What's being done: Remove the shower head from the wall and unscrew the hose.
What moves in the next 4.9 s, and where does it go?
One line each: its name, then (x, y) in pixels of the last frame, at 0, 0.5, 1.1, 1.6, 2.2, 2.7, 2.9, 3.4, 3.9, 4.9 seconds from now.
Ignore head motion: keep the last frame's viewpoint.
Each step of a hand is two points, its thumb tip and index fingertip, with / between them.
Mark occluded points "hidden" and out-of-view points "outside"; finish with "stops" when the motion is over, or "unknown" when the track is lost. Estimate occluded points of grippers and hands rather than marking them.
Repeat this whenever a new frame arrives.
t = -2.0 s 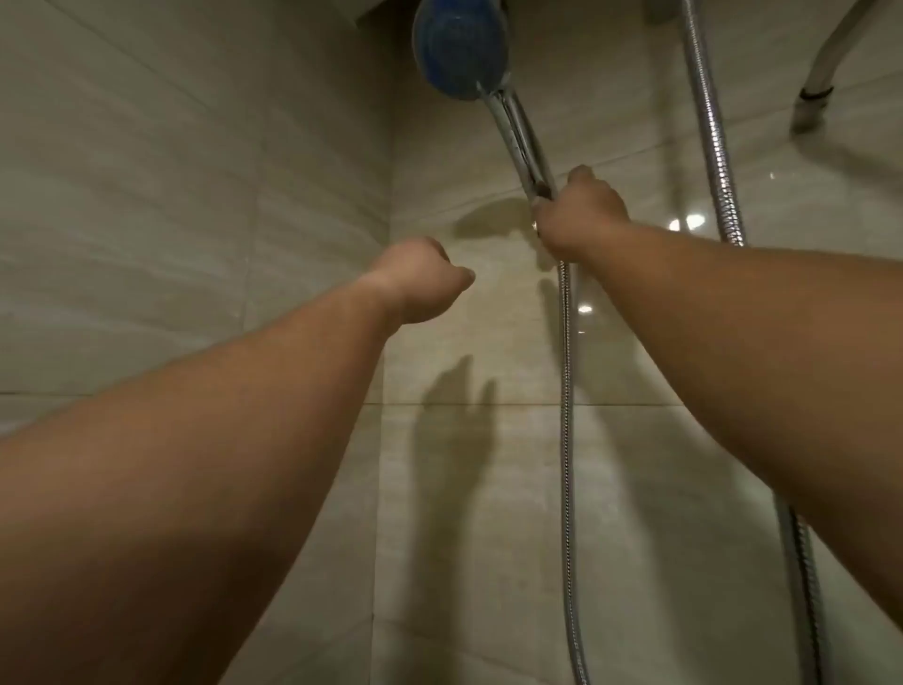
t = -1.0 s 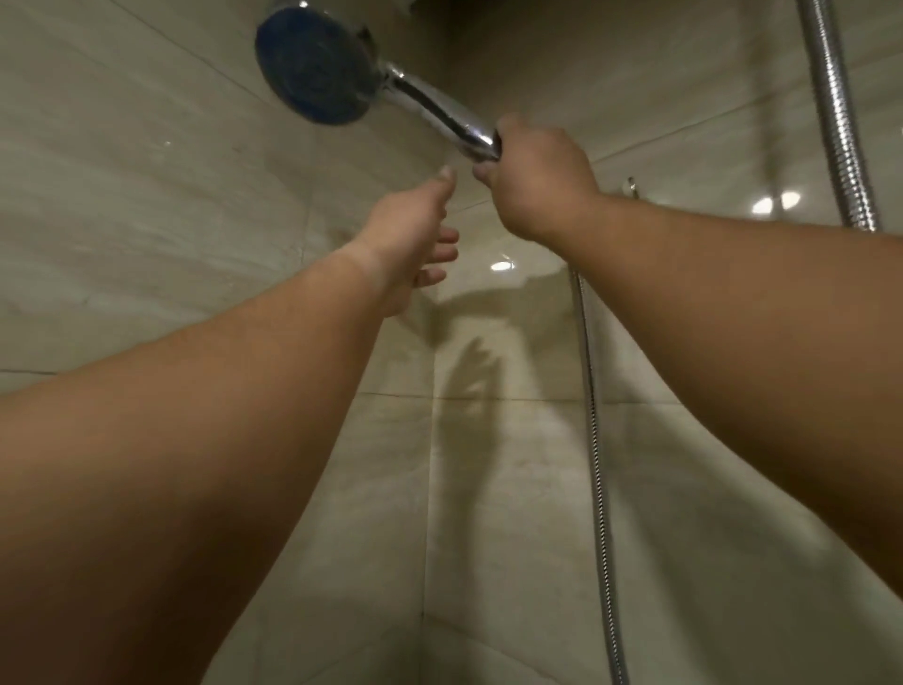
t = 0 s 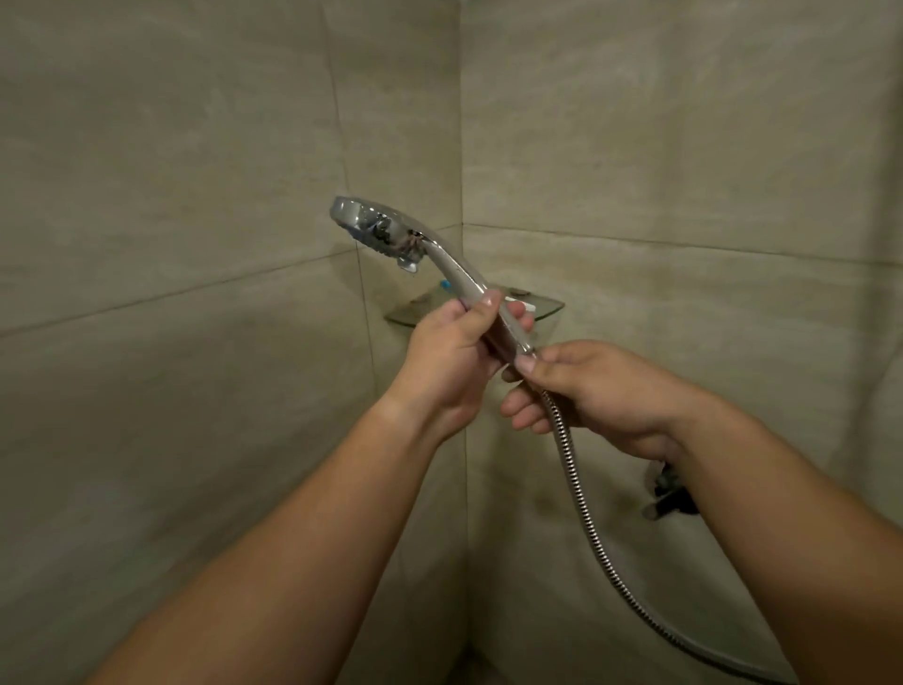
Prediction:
chrome shower head with blue face: (427, 246) (440, 265) (443, 287) (442, 281) (444, 273) (444, 281) (442, 283) (450, 269) (445, 252) (447, 245)
flexible metal shower hose: (649, 619) (635, 586) (666, 629) (670, 631) (643, 583) (654, 613) (663, 608) (648, 569) (629, 522) (629, 523)
left hand: (493, 297)/(505, 302) (504, 323)/(515, 330) (504, 335)/(521, 341) (499, 328)/(509, 328) (498, 324)/(511, 328) (495, 330)/(511, 337) (495, 333)/(510, 339) (500, 317)/(511, 323) (496, 291)/(504, 299) (495, 286)/(503, 294)
right hand: (516, 364)/(511, 387) (533, 381)/(514, 418) (529, 407)/(535, 415) (544, 377)/(521, 410) (532, 378)/(520, 404) (522, 396)/(522, 408) (528, 384)/(515, 402) (531, 366)/(517, 377) (507, 332)/(516, 334) (514, 320)/(513, 332)

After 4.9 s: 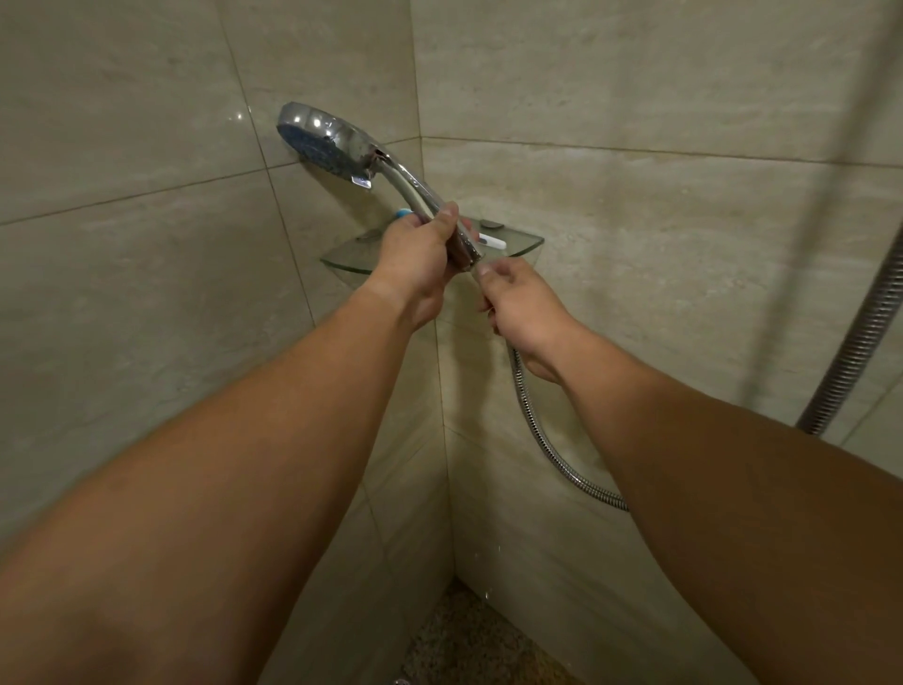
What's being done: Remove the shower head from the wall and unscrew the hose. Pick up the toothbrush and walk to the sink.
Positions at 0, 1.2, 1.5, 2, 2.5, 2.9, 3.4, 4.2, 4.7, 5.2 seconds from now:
chrome shower head with blue face: (382, 160) (389, 158) (390, 163) (391, 214) (374, 315) (401, 401) (411, 418) (364, 438) (341, 438) (351, 418)
flexible metal shower hose: (607, 497) (589, 511) (581, 510) (552, 498) (568, 544) (772, 566) (656, 506) stops
left hand: (450, 216)/(460, 227) (457, 217)/(467, 226) (459, 223)/(468, 232) (455, 276)/(460, 283) (428, 375)/(432, 377) (447, 437)/(451, 444) (458, 453)/(461, 461) (374, 505)/(363, 518) (346, 509)/(330, 512) (356, 492)/(348, 488)
right hand: (475, 261)/(475, 276) (471, 314)/(483, 306) (470, 315)/(481, 307) (477, 386)/(490, 378) (519, 459)/(525, 453) (556, 523)/(551, 516) (568, 532)/(558, 513) (510, 429)/(513, 425) (464, 233)/(479, 216) (465, 231)/(478, 222)

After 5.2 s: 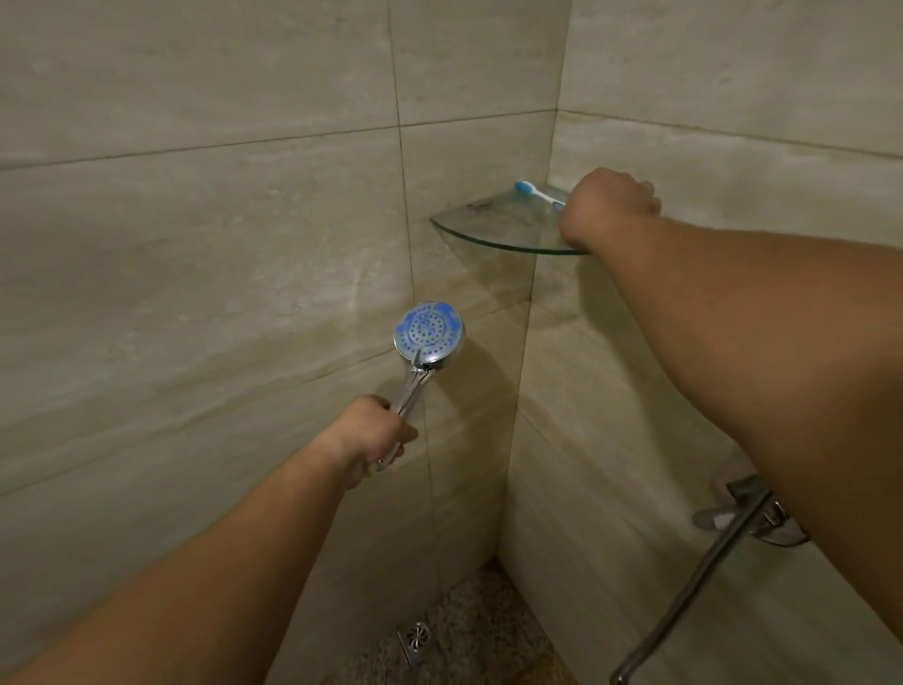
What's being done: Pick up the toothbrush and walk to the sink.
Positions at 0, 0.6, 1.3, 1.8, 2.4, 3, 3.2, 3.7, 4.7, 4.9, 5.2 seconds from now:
chrome shower head with blue face: (422, 370) (296, 435) outside hidden hidden hidden hidden hidden hidden hidden hidden
white and blue toothbrush: (557, 203) (460, 264) (83, 568) outside hidden hidden hidden hidden hidden hidden hidden
left hand: (410, 436)/(404, 430) (293, 498)/(289, 492) outside outside unknown
right hand: (576, 214)/(593, 206) (454, 316)/(449, 307) (29, 636)/(9, 653) outside unknown

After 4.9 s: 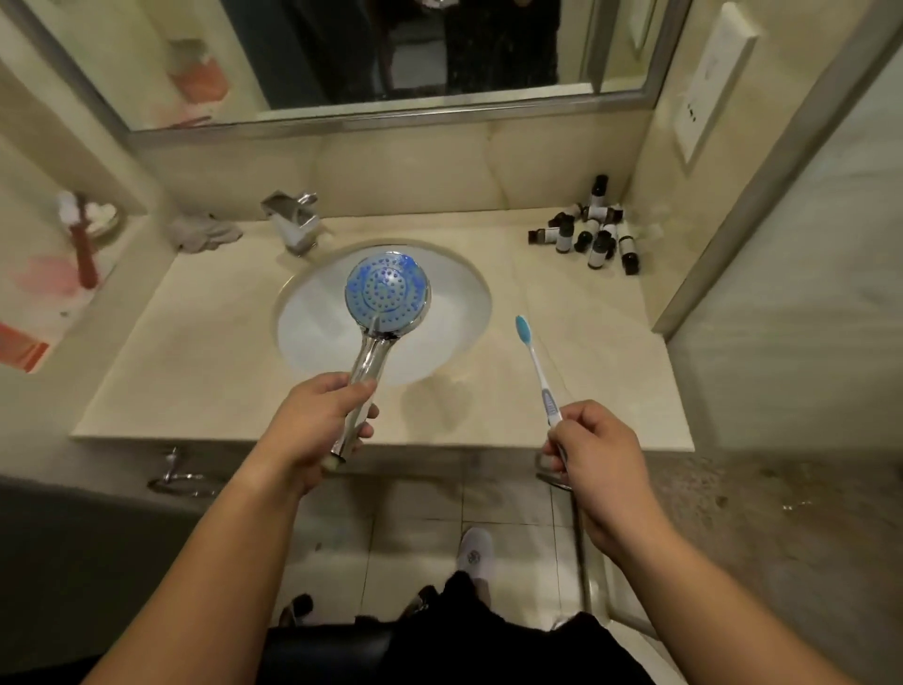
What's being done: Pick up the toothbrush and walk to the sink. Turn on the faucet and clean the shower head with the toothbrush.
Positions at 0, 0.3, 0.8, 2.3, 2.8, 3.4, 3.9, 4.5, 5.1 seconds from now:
chrome shower head with blue face: (377, 339) (343, 293) (346, 285) (346, 288) (341, 286) (336, 297) (341, 300) stops
white and blue toothbrush: (546, 395) (506, 367) (447, 320) (422, 297) (412, 302) (354, 214) (326, 178) stops
left hand: (373, 379)/(374, 390) (338, 329)/(340, 339) (338, 316)/(338, 324) (343, 306)/(341, 313) (337, 302)/(339, 313) (331, 315)/(329, 319) (331, 320)/(335, 321) stops
right hand: (556, 434)/(549, 434) (518, 402)/(507, 401) (453, 344)/(445, 345) (429, 309)/(428, 314) (419, 314)/(415, 320) (339, 226)/(344, 227) (312, 193)/(317, 199) stops

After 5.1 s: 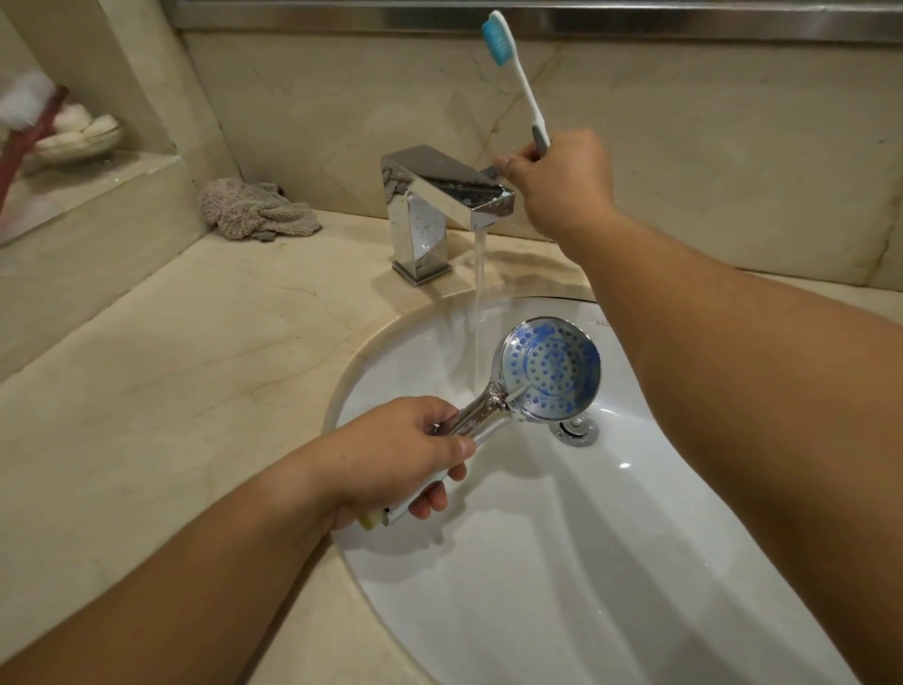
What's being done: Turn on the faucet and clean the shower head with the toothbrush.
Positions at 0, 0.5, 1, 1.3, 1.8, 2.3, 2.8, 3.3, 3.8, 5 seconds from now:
chrome shower head with blue face: (495, 400) (493, 392) (512, 393) (491, 400) (479, 396) (473, 401) (458, 405) (483, 404) stops
white and blue toothbrush: (539, 127) (597, 199) (663, 342) (640, 391) (567, 358) (568, 353) (511, 305) (556, 361) (563, 360) (539, 381)
left hand: (467, 441)/(470, 447) (463, 423)/(477, 424) (481, 439)/(489, 430) (481, 429)/(486, 441) (469, 407)/(469, 432) (458, 412)/(463, 438) (448, 412)/(448, 440) (468, 413)/(470, 441) (469, 415)/(468, 440) (473, 405)/(468, 430)
right hand: (500, 155)/(505, 175) (547, 217)/(560, 234) (667, 346)/(670, 393) (640, 402)/(629, 383) (577, 365)/(585, 375) (577, 366)/(583, 374) (527, 302)/(510, 300) (570, 367)/(567, 372) (582, 367)/(581, 373) (562, 390)/(561, 391)

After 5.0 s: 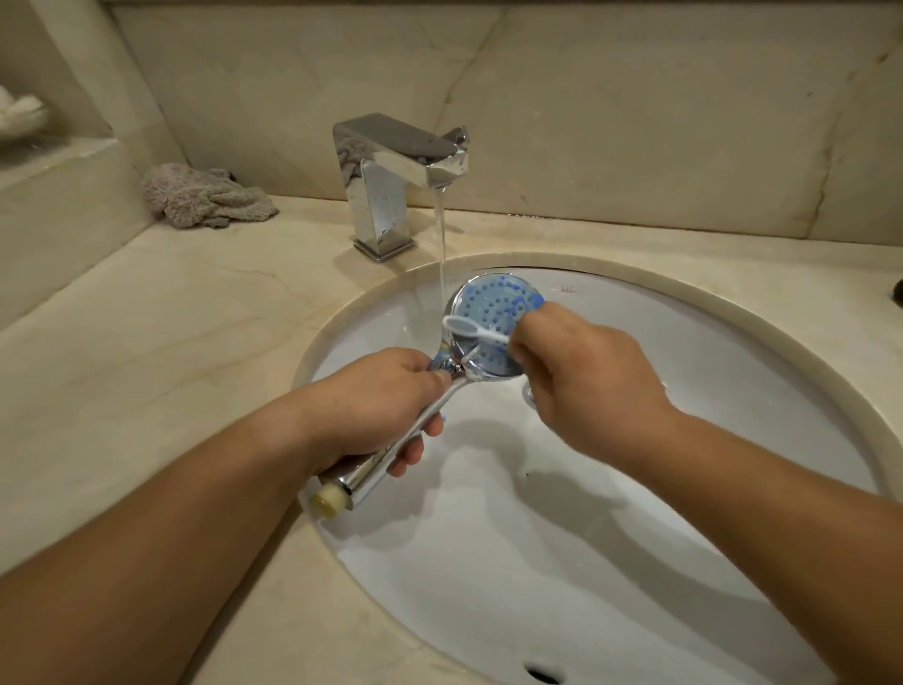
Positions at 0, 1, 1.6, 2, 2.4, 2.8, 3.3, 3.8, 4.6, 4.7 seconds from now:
chrome shower head with blue face: (450, 369) (436, 343) (438, 343) (437, 344) (436, 343) (435, 339) (439, 342) (440, 340) (454, 356) (457, 354)
white and blue toothbrush: (506, 340) (525, 324) (522, 315) (512, 331) (514, 343) (542, 301) (540, 292) (547, 283) (516, 300) (545, 265)
left hand: (443, 372)/(440, 399) (427, 354)/(429, 378) (430, 355)/(435, 381) (429, 354)/(433, 381) (441, 347)/(423, 383) (438, 348)/(427, 379) (438, 347)/(430, 379) (440, 350)/(429, 383) (456, 357)/(438, 396) (461, 357)/(441, 395)
right hand: (529, 347)/(528, 348) (542, 338)/(537, 339) (524, 320)/(544, 345) (520, 325)/(546, 352) (526, 330)/(546, 359) (547, 304)/(573, 337) (550, 293)/(567, 323) (558, 285)/(572, 316) (532, 290)/(552, 317) (553, 267)/(572, 298)

